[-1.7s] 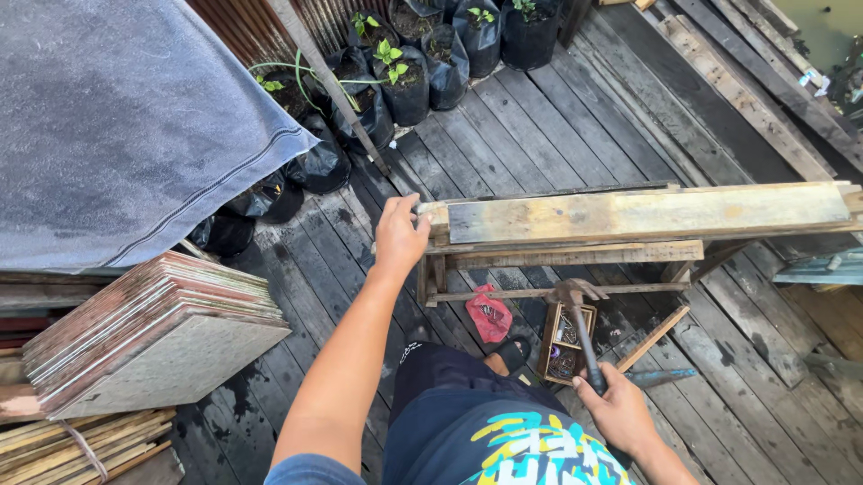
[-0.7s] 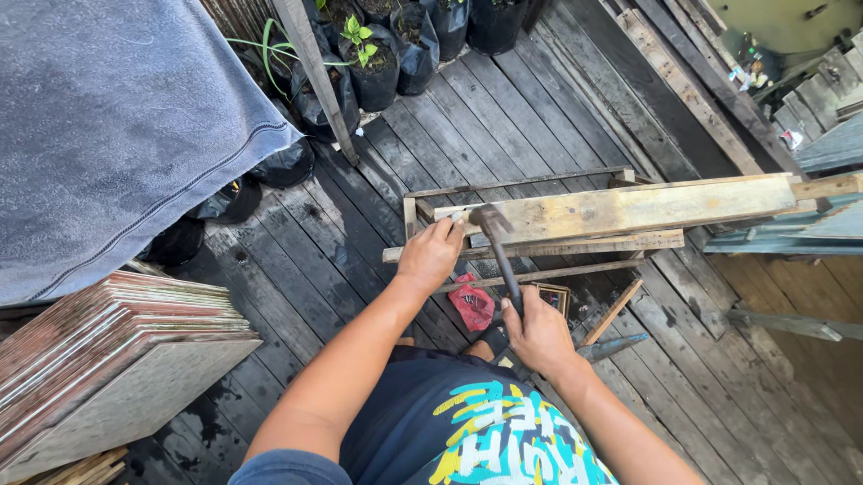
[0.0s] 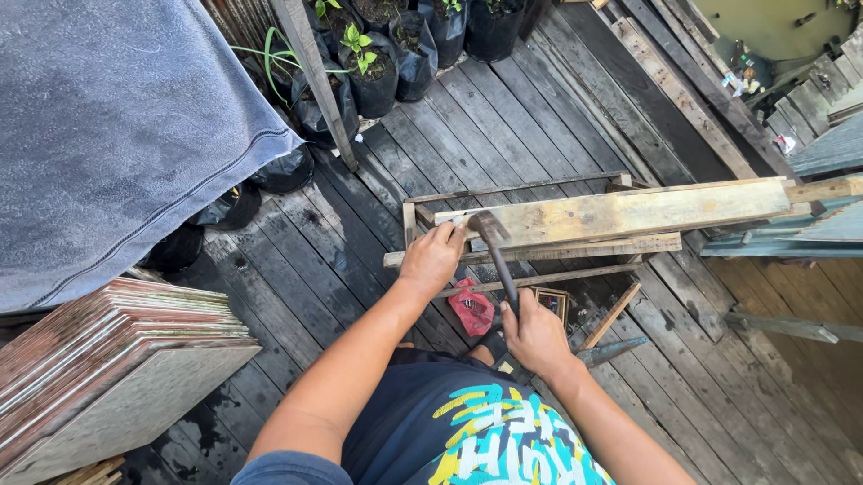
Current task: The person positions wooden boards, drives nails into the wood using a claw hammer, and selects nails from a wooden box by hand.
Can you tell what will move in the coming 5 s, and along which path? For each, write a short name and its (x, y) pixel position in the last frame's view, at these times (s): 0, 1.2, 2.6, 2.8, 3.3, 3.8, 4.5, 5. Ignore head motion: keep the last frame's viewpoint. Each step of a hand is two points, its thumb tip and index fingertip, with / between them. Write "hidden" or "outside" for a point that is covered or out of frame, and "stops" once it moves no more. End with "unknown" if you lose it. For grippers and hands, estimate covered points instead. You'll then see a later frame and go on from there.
claw hammer with black grip: (498, 257) (620, 391) (728, 308) (739, 291) (758, 277) (768, 247) (771, 218) (769, 218)
left hand: (457, 244)/(460, 228) (549, 272)/(559, 267) (748, 167)/(739, 166) (748, 165)/(739, 164) (745, 162)/(735, 162) (741, 160)/(731, 161) (756, 163)/(748, 162) (751, 164)/(749, 162)
right hand: (503, 304)/(517, 299) (584, 426)/(590, 424) (704, 332)/(706, 332) (712, 313)/(716, 313) (727, 297)/(730, 297) (752, 277)/(752, 272) (763, 245)/(756, 244) (762, 245)/(757, 244)

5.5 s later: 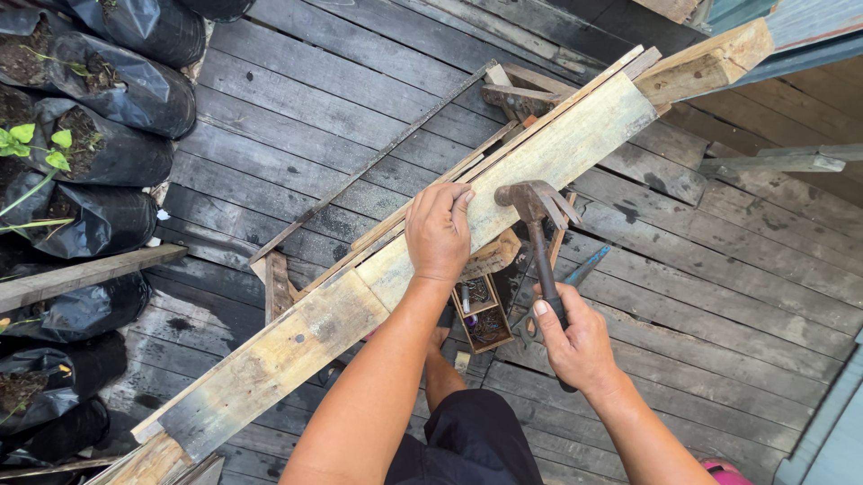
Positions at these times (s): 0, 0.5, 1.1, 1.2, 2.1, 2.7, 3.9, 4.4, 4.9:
claw hammer with black grip: (538, 242) (515, 239) (537, 239) (544, 237) (549, 244) (535, 235) (525, 226) (594, 247) (618, 233)
left hand: (469, 193)/(466, 190) (471, 198)/(467, 192) (473, 198)/(468, 192) (476, 200)/(466, 189) (473, 199)/(469, 194) (473, 196)/(469, 190) (483, 252)/(440, 194) (487, 247)/(440, 186) (486, 245)/(440, 183)
right hand: (538, 303)/(539, 289) (527, 300)/(532, 275) (540, 304)/(542, 278) (541, 310)/(547, 284) (537, 308)/(551, 270) (540, 299)/(551, 267) (530, 291)/(540, 269) (561, 307)/(575, 280) (575, 296)/(587, 272)

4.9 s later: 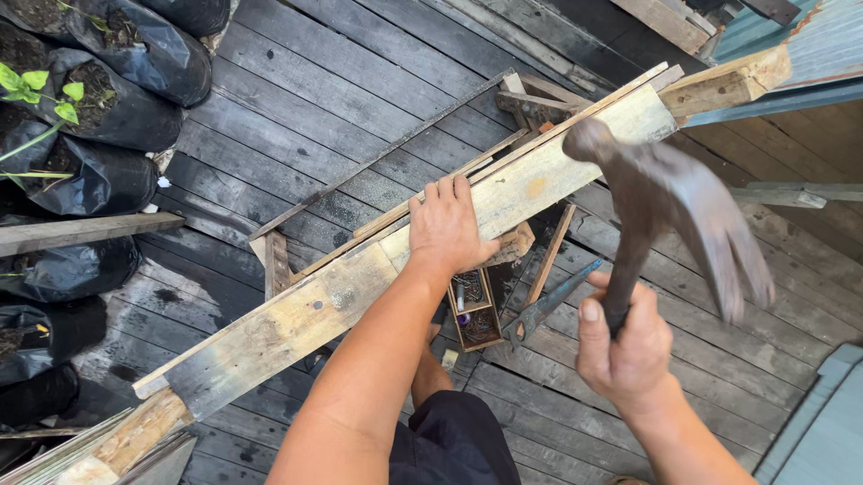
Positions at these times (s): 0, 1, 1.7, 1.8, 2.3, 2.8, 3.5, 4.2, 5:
claw hammer with black grip: (635, 245) (557, 246) (681, 294) (615, 270) (553, 227) (573, 204) (616, 275) (685, 277) (621, 268)
left hand: (498, 245)/(458, 180) (507, 245)/(461, 184) (501, 240)/(462, 175) (503, 239)/(464, 172) (506, 240)/(463, 179) (510, 235)/(465, 168) (509, 231)/(466, 164) (504, 236)/(464, 172) (508, 233)/(460, 166)
right hand: (587, 302)/(601, 280) (558, 284)/(572, 278) (588, 302)/(605, 292) (563, 293)/(582, 278) (550, 271)/(560, 266) (561, 267)/(573, 261) (558, 282)/(562, 280) (600, 295)/(605, 294) (579, 316)/(587, 309)

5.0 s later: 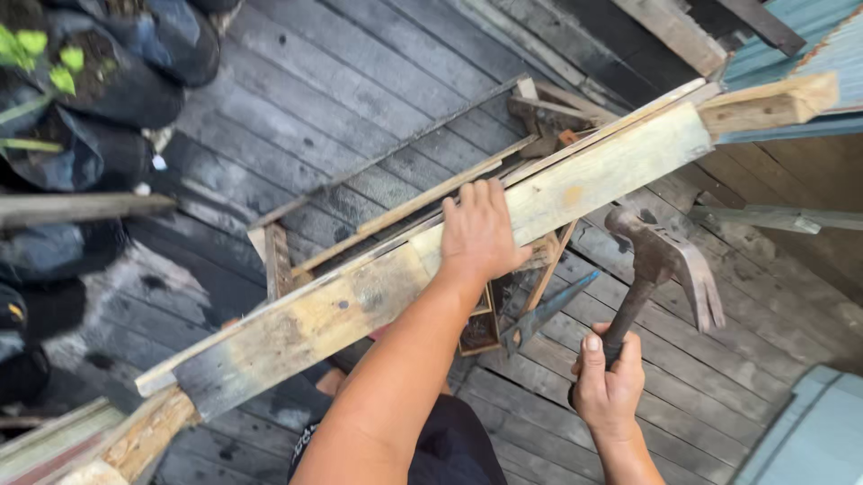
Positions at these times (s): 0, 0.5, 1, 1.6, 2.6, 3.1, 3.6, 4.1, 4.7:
claw hammer with black grip: (636, 296) (652, 254) (638, 119) (613, 86) (596, 218) (596, 228) (588, 210) (613, 217) (671, 241)
left hand: (528, 250)/(488, 178) (526, 237)/(484, 167) (518, 232)/(480, 163) (513, 231)/(478, 161) (510, 238)/(470, 166) (509, 233)/(471, 161) stops
right hand: (592, 338)/(599, 332) (611, 302)/(608, 300) (590, 185)/(593, 185) (583, 143)/(577, 148) (654, 206)/(672, 179) (643, 208)/(658, 178) (639, 192)/(655, 160) (628, 246)/(639, 241) (635, 242)/(626, 251)

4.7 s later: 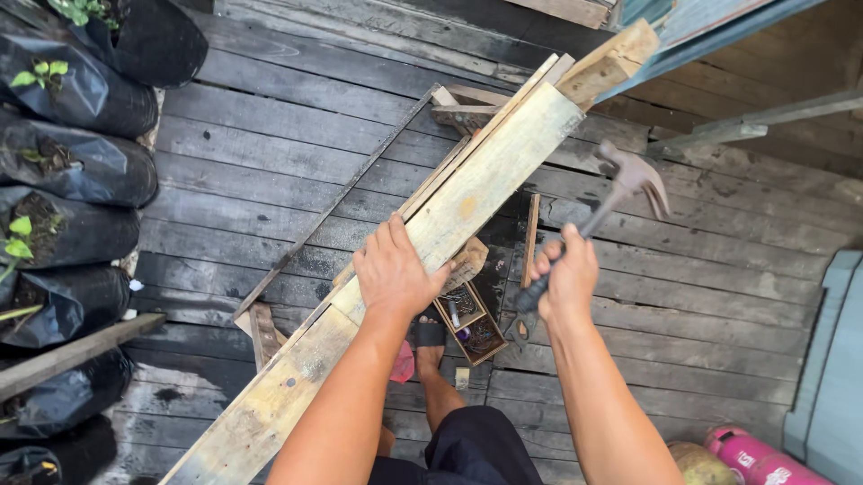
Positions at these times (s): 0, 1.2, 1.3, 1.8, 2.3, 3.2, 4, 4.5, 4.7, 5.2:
claw hammer with black grip: (601, 213) (568, 253) (558, 259) (473, 247) (392, 230) (376, 222) (373, 219) (347, 190) (375, 210) (451, 102)
left hand: (451, 267)/(391, 212) (453, 273)/(390, 209) (454, 270)/(389, 204) (427, 303)/(356, 259) (415, 300)/(353, 264) (415, 299)/(352, 265) (414, 293)/(352, 264) stops
right hand: (570, 226)/(568, 237) (541, 310)/(545, 286) (542, 322)/(546, 293) (519, 311)/(514, 279) (441, 253)/(435, 227) (426, 242)/(430, 223) (427, 235)/(432, 226) (420, 214)/(429, 199) (432, 220)/(428, 201) (462, 164)/(467, 154)

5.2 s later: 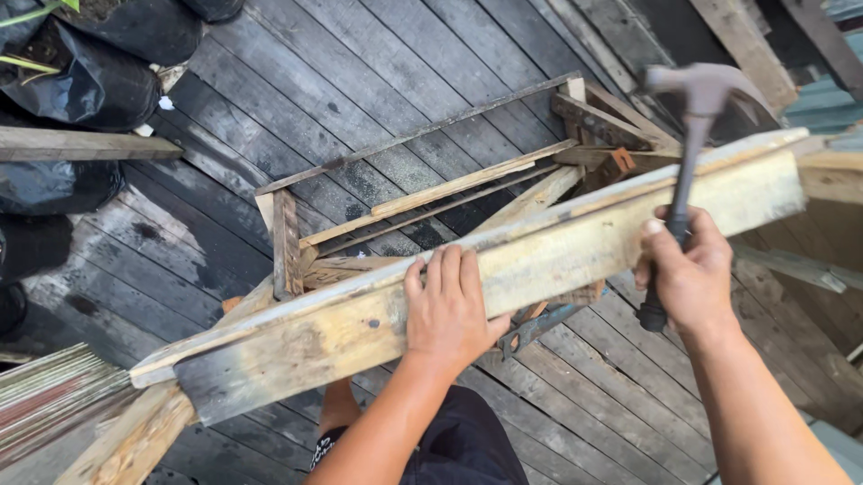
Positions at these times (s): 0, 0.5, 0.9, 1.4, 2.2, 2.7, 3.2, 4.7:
claw hammer with black grip: (690, 155) (713, 152) (711, 148) (715, 145) (646, 327) (620, 311) (811, 262) (629, 282)
left hand: (508, 313)/(467, 249) (508, 316)/(468, 257) (506, 318)/(468, 257) (507, 313)/(467, 252) (530, 318)/(512, 219) (519, 293)/(522, 208) (515, 298)/(538, 212) (524, 297)/(541, 208)
right hand: (649, 226)/(656, 215) (672, 224)/(677, 211) (671, 224)/(675, 209) (677, 216)/(678, 203) (612, 391)/(636, 377) (588, 375)/(614, 351) (731, 318)/(786, 304) (609, 336)/(632, 332)

